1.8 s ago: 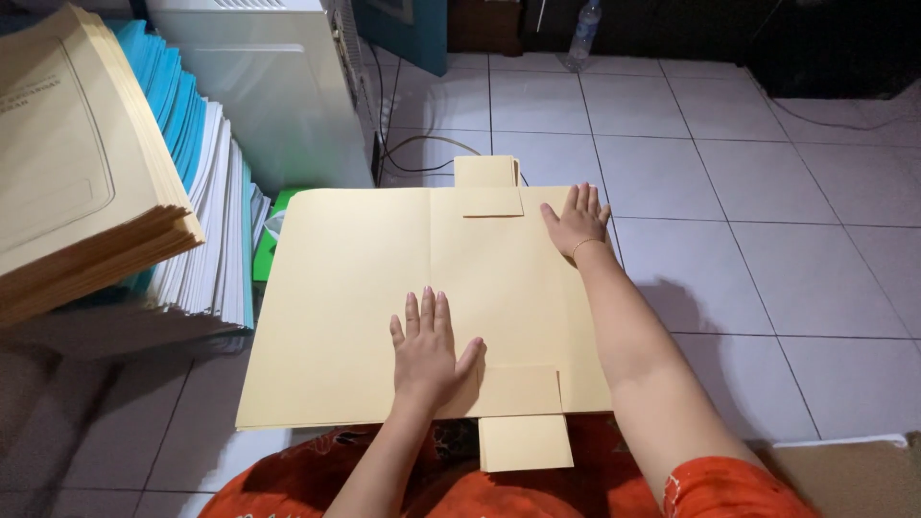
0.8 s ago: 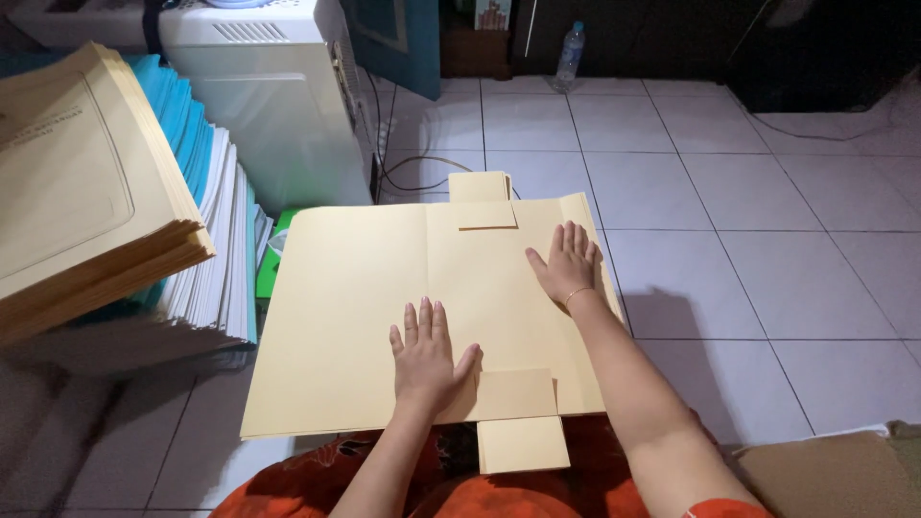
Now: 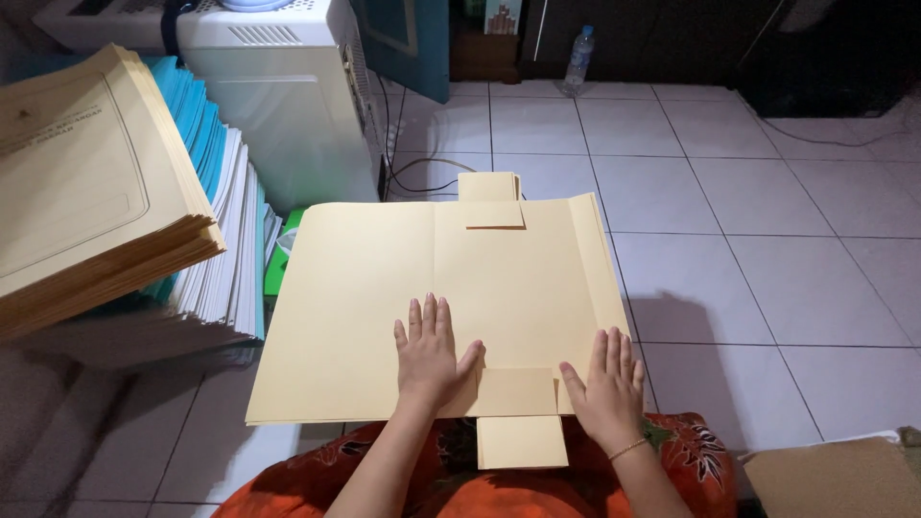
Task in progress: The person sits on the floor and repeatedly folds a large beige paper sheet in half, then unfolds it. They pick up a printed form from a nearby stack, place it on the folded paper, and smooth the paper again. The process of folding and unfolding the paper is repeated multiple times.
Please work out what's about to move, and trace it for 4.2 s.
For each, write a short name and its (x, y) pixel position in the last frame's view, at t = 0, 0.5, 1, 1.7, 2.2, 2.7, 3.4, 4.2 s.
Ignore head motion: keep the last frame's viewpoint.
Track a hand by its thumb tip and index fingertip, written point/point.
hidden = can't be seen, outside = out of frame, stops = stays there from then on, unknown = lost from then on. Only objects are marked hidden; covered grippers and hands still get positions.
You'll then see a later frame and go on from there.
left hand: (481, 341)/(441, 300) (486, 339)/(449, 300) (485, 336)/(446, 298) (485, 334)/(448, 298) (479, 324)/(445, 290) (475, 325)/(443, 290) (452, 320)/(430, 289) (453, 327)/(430, 296)
right hand: (564, 364)/(604, 330) (541, 223)/(574, 207) (566, 338)/(603, 311) (542, 220)/(573, 204) (550, 364)/(571, 311) (456, 401)/(472, 346) (462, 386)/(476, 342) (488, 404)/(498, 354)

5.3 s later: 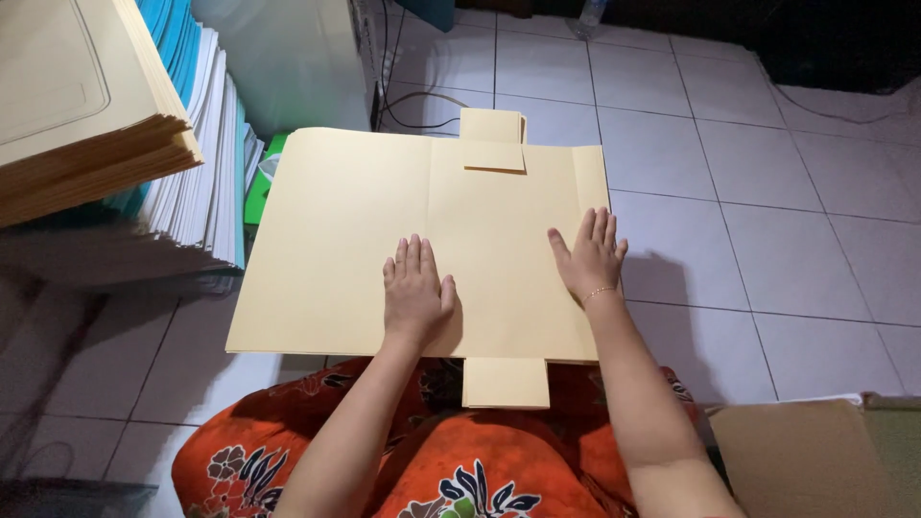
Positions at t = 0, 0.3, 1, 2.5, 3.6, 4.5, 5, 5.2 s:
right hand: (552, 228)/(592, 215) (557, 317)/(599, 294) (539, 164)/(573, 154) (541, 187)/(575, 175) (500, 323)/(537, 292) (467, 345)/(474, 302) (540, 275)/(572, 253) (538, 219)/(567, 199)

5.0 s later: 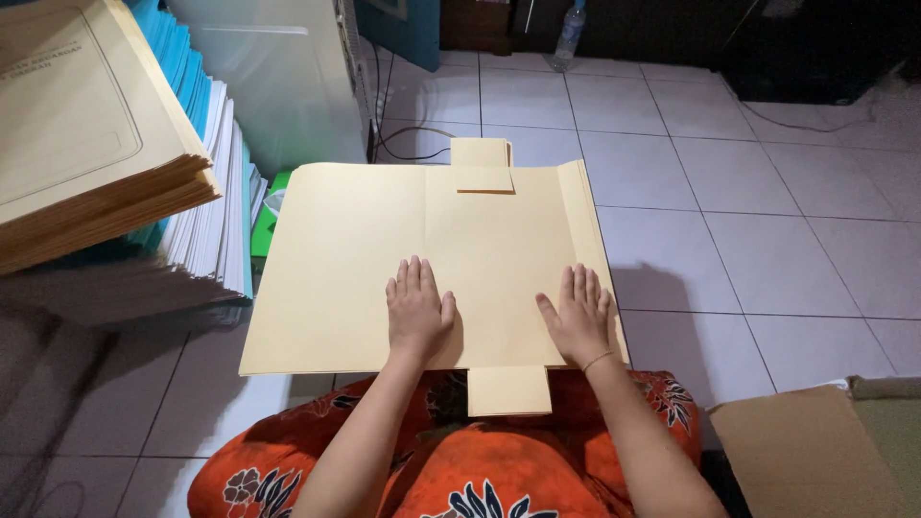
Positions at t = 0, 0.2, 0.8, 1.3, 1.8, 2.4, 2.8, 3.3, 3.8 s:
right hand: (537, 294)/(567, 270) (531, 239)/(558, 219) (530, 230)/(554, 210) (550, 340)/(575, 303) (520, 195)/(546, 176) (544, 308)/(570, 277) (544, 293)/(569, 262) (523, 196)/(549, 179) (526, 313)/(567, 290)

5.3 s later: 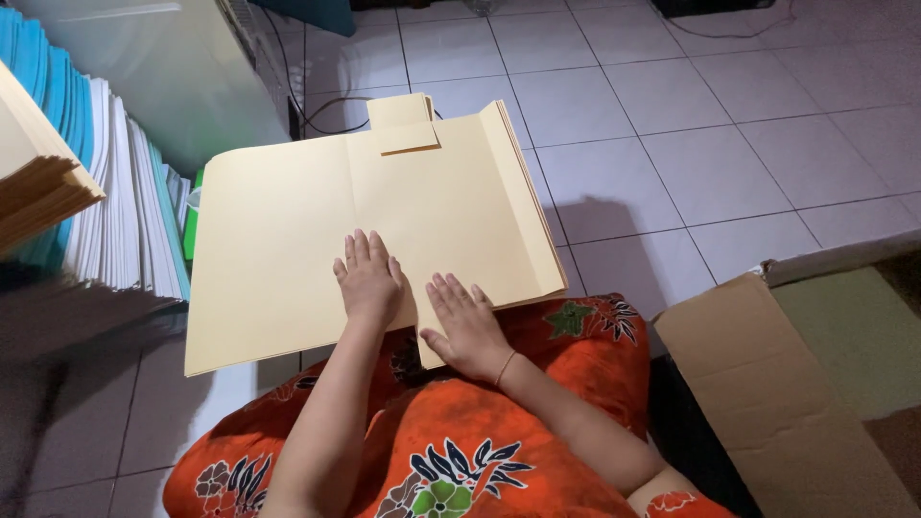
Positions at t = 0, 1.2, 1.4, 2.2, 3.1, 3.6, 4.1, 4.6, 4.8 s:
left hand: (393, 261)/(376, 237) (398, 173)/(357, 152) (403, 207)/(363, 183) (402, 195)/(365, 168) (418, 302)/(382, 264) (399, 180)/(365, 156) (422, 254)/(383, 227) (455, 233)/(431, 200) (457, 191)/(429, 164)
right hand: (418, 332)/(426, 287) (485, 241)/(518, 214) (485, 236)/(518, 209) (486, 242)/(521, 213) (481, 236)/(512, 207) (493, 246)/(528, 218) (494, 236)/(529, 209) (494, 242)/(529, 215) (494, 252)/(530, 223)

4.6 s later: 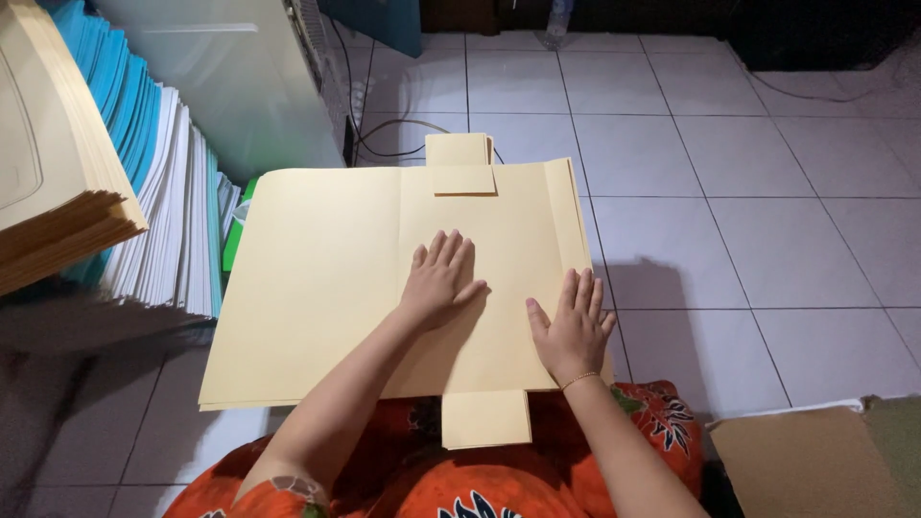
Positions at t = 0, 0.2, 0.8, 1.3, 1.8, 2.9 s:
large beige paper folder sheet with flaps: (404, 278) (399, 287) (396, 296) (397, 297) (398, 297) (402, 265)
left hand: (488, 285)/(468, 243) (497, 238)/(472, 204) (457, 182)/(421, 162) (506, 206)/(488, 170) (515, 215)/(497, 177) (461, 297)/(413, 262)
right hand: (529, 301)/(570, 275) (528, 312)/(570, 285) (531, 322)/(576, 288) (532, 324)/(576, 289) (533, 325)/(577, 290) (532, 290)/(573, 263)

